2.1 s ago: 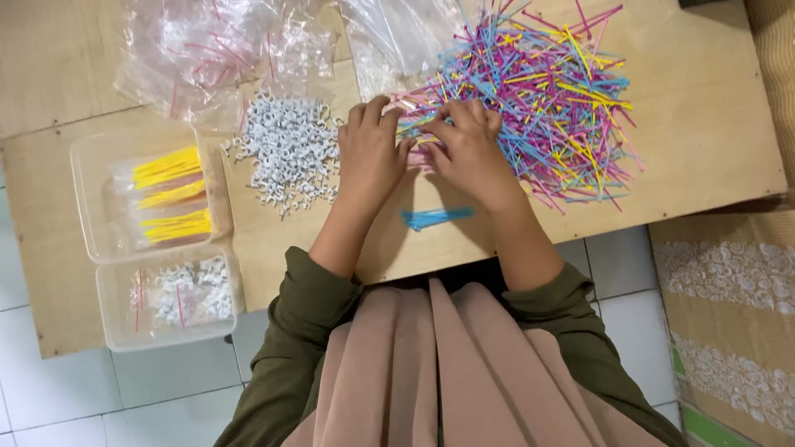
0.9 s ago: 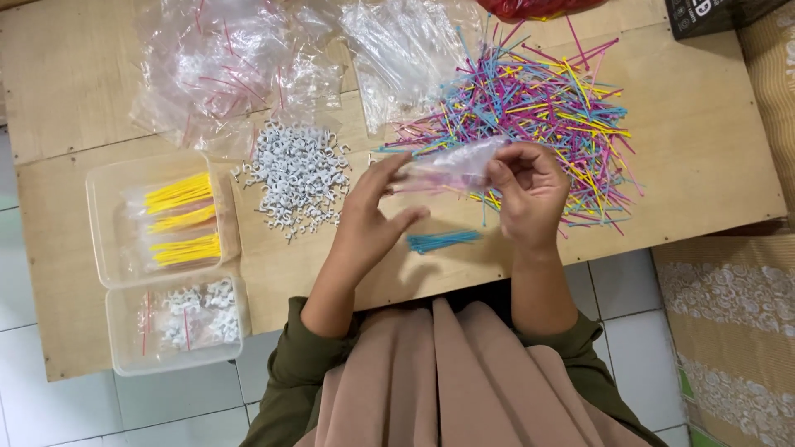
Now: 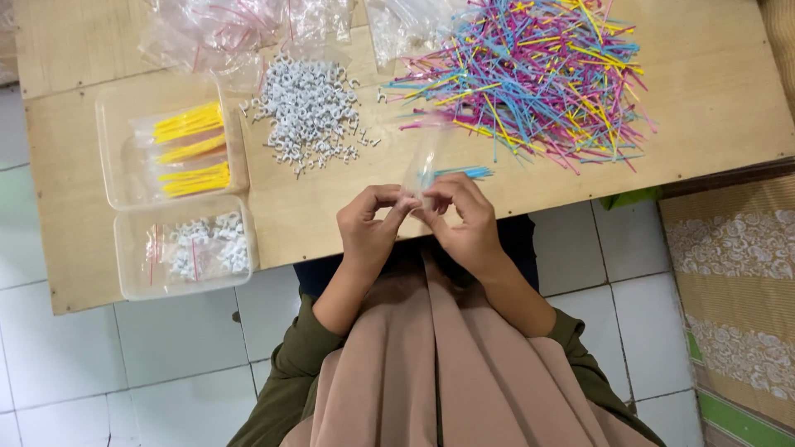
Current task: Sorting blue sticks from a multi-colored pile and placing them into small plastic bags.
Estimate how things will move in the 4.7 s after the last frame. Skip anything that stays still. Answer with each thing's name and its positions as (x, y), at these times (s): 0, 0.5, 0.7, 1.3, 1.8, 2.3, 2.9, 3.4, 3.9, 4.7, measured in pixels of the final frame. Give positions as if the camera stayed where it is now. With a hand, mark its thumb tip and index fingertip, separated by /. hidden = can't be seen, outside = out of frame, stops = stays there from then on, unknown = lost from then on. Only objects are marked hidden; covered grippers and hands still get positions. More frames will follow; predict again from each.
small clear plastic bag: (425, 164) (420, 170) (421, 168) (417, 166) (417, 199) (410, 151) (407, 149) (408, 147) (417, 158) (411, 212)
left hand: (416, 198)/(405, 199) (422, 215)/(398, 200) (402, 200)/(396, 196) (401, 196)/(399, 194) (383, 207)/(384, 214) (398, 192)/(388, 188) (388, 190)/(392, 190) (398, 192)/(398, 196) (428, 203)/(434, 204) (382, 214)/(398, 200)
right hand: (409, 205)/(421, 193) (451, 191)/(445, 185) (444, 191)/(451, 186) (430, 195)/(431, 196) (457, 207)/(467, 189) (434, 178)/(456, 178) (441, 173)/(447, 173) (415, 202)/(414, 183) (441, 199)/(439, 183) (443, 226)/(432, 221)

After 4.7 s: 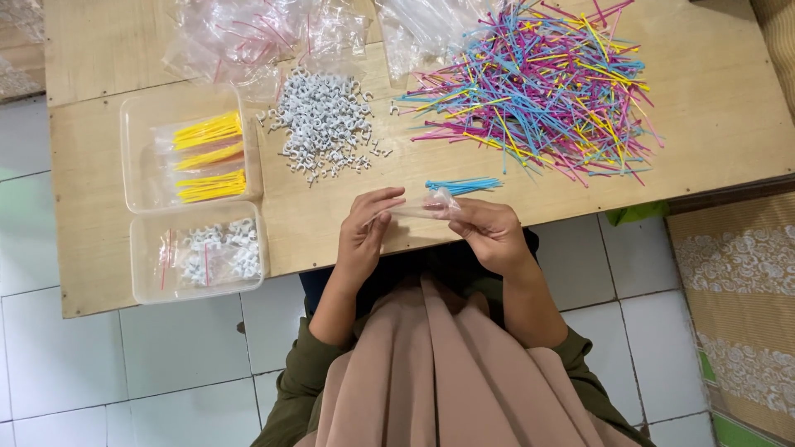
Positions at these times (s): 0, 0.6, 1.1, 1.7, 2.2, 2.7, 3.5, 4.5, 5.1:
small clear plastic bag: (416, 207) (415, 209) (421, 206) (418, 206) (419, 205) (368, 181) (365, 172) (383, 171) (390, 191)
blue plastic stick: hidden hidden hidden hidden hidden hidden (461, 166) (437, 182) (392, 205)
left hand: (389, 210)/(404, 197) (381, 206)/(398, 199) (386, 204)/(406, 197) (383, 207)/(402, 198) (378, 207)/(400, 199) (329, 188)/(355, 175) (326, 184)/(352, 172) (343, 179)/(371, 166) (354, 186)/(376, 178)
right hand: (447, 220)/(436, 216) (432, 229)/(423, 213) (433, 238)/(427, 224) (426, 245)/(421, 226) (429, 242)/(421, 218) (482, 191)/(482, 178) (499, 171)/(499, 172) (466, 171)/(466, 176) (417, 210)/(422, 210)

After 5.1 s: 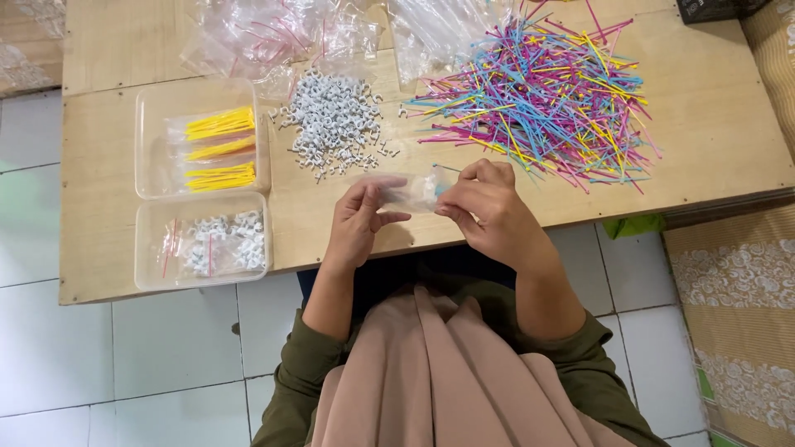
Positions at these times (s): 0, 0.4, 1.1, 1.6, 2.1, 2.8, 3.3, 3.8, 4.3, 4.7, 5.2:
small clear plastic bag: (404, 191) (374, 170) (378, 169) (401, 168) (372, 171) (385, 170) (408, 175) (407, 174) (382, 172) (375, 170) (382, 169)
blue plastic stick: (410, 199) (389, 187) (390, 187) hidden hidden hidden hidden hidden hidden hidden hidden
blue plastic stick: (452, 169) (452, 169) (474, 147) (426, 168) hidden hidden hidden hidden hidden hidden hidden
blue plastic stick: hidden hidden hidden hidden hidden (487, 163) (429, 179) hidden hidden hidden hidden
left hand: (370, 184)/(390, 178) (337, 179)/(354, 177) (342, 173)/(363, 171) (370, 171)/(392, 168) (333, 181)/(348, 179) (348, 175)/(369, 173) (374, 177)/(397, 177) (373, 179)/(392, 177) (349, 183)/(363, 176) (342, 182)/(356, 176) (349, 179)/(366, 175)
right hand: (434, 204)/(439, 205) (471, 175)/(468, 167) (496, 154)/(492, 159) (448, 163)/(441, 170) (477, 199)/(481, 189) (506, 162)/(501, 166) (473, 168)/(441, 172) (463, 189)/(444, 159) (478, 197)/(476, 182) (483, 193)/(487, 193) (486, 185)/(489, 186)

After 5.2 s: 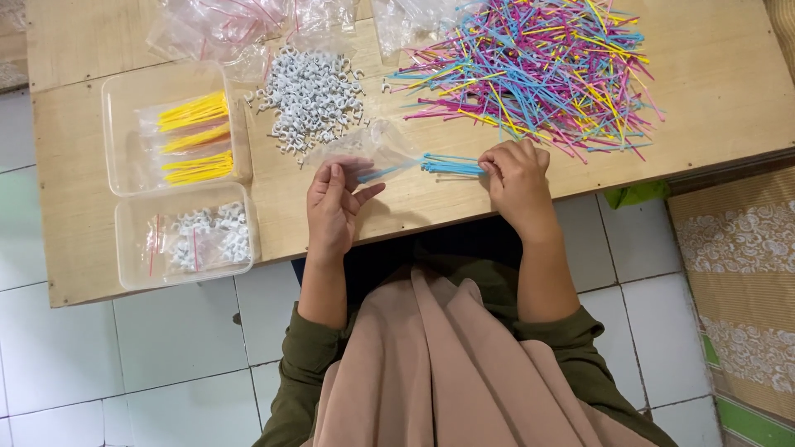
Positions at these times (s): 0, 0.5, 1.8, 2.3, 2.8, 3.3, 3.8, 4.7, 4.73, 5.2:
small clear plastic bag: (366, 154) (367, 153) (363, 162) (362, 162) (366, 162) (368, 161) (400, 169) (370, 165) (370, 166) (399, 164)
blue plastic stick: hidden hidden hidden hidden hidden (469, 154) (427, 170) hidden hidden hidden
blue plastic stick: hidden hidden hidden hidden hidden hidden hidden (455, 158) (455, 158) (439, 163)
left hand: (332, 166)/(350, 161) (333, 167)/(350, 162) (330, 174)/(346, 168) (327, 175)/(340, 171) (330, 175)/(345, 169) (332, 173)/(346, 167) (362, 173)/(383, 167) (331, 177)/(346, 170) (332, 176)/(347, 169) (360, 172)/(381, 168)
right hand: (478, 164)/(481, 166) (471, 169)/(473, 168) (473, 176)/(478, 163) (479, 167)/(481, 169) (484, 167)/(486, 168) (498, 151)/(499, 156) (448, 168)/(448, 169) (478, 169)/(481, 168) (480, 167)/(482, 166) (455, 158)/(459, 162)

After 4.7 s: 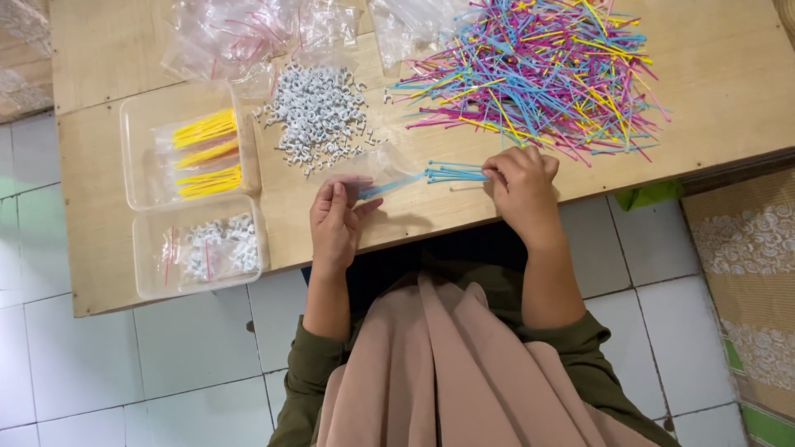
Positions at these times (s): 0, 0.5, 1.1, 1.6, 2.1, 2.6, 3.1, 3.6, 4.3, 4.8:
small clear plastic bag: (373, 174) (401, 171) (372, 175) (369, 171) (369, 169) (371, 168) (403, 179) (368, 180) (370, 177) (393, 175)
blue plastic stick: (457, 164) (437, 169) hidden hidden hidden hidden hidden hidden hidden hidden
blue plastic stick: hidden hidden hidden (455, 162) (459, 163) (470, 156) (418, 182) hidden hidden hidden
left hand: (336, 185)/(350, 178) (363, 180)/(383, 176) (335, 188)/(349, 182) (334, 184)/(346, 180) (335, 182)/(345, 178) (337, 181)/(349, 176) (366, 185)/(387, 180) (332, 194)/(341, 188) (334, 191)/(344, 187) (356, 184)/(375, 180)
right hand: (482, 172)/(484, 171) (453, 164)/(458, 168) (478, 182)/(485, 170) (478, 172)/(482, 174) (485, 169)/(488, 171) (501, 151)/(503, 158) (442, 174)/(436, 180) (470, 181)/(476, 180) (478, 165)/(483, 169) (470, 164)/(473, 167)

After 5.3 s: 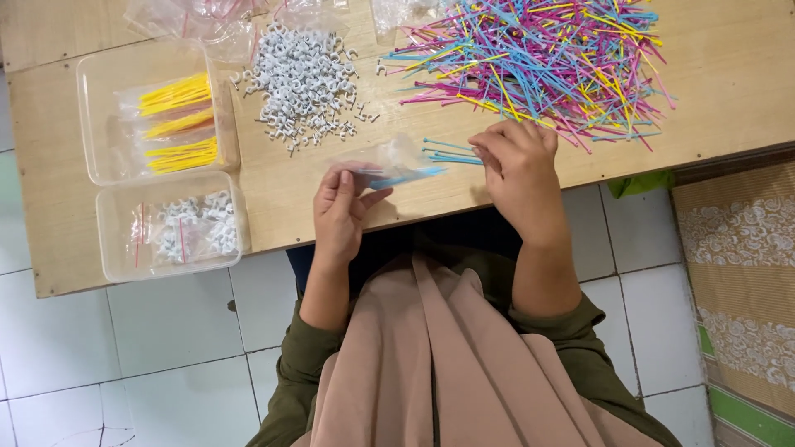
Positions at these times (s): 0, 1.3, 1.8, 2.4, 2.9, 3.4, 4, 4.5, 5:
small clear plastic bag: (385, 164) (402, 165) (386, 158) (377, 154) (387, 153) (388, 160) (369, 157) (387, 157) (375, 157)
blue plastic stick: (450, 144) (426, 170) hidden hidden hidden hidden hidden hidden hidden
left hand: (343, 173)/(359, 169) (366, 169)/(386, 169) (350, 165)/(360, 165) (339, 163)/(349, 165) (350, 162)/(361, 160) (352, 168)/(366, 168) (332, 166)/(343, 167) (352, 167)/(365, 165) (337, 169)/(348, 166)
right hand: (473, 147)/(470, 145) (436, 163)/(445, 173) (468, 167)/(475, 149) (471, 153)/(476, 156) (486, 138)/(489, 141) (463, 152)/(458, 148) (478, 158)/(481, 160) (465, 153)/(466, 158) (468, 164)/(469, 148)

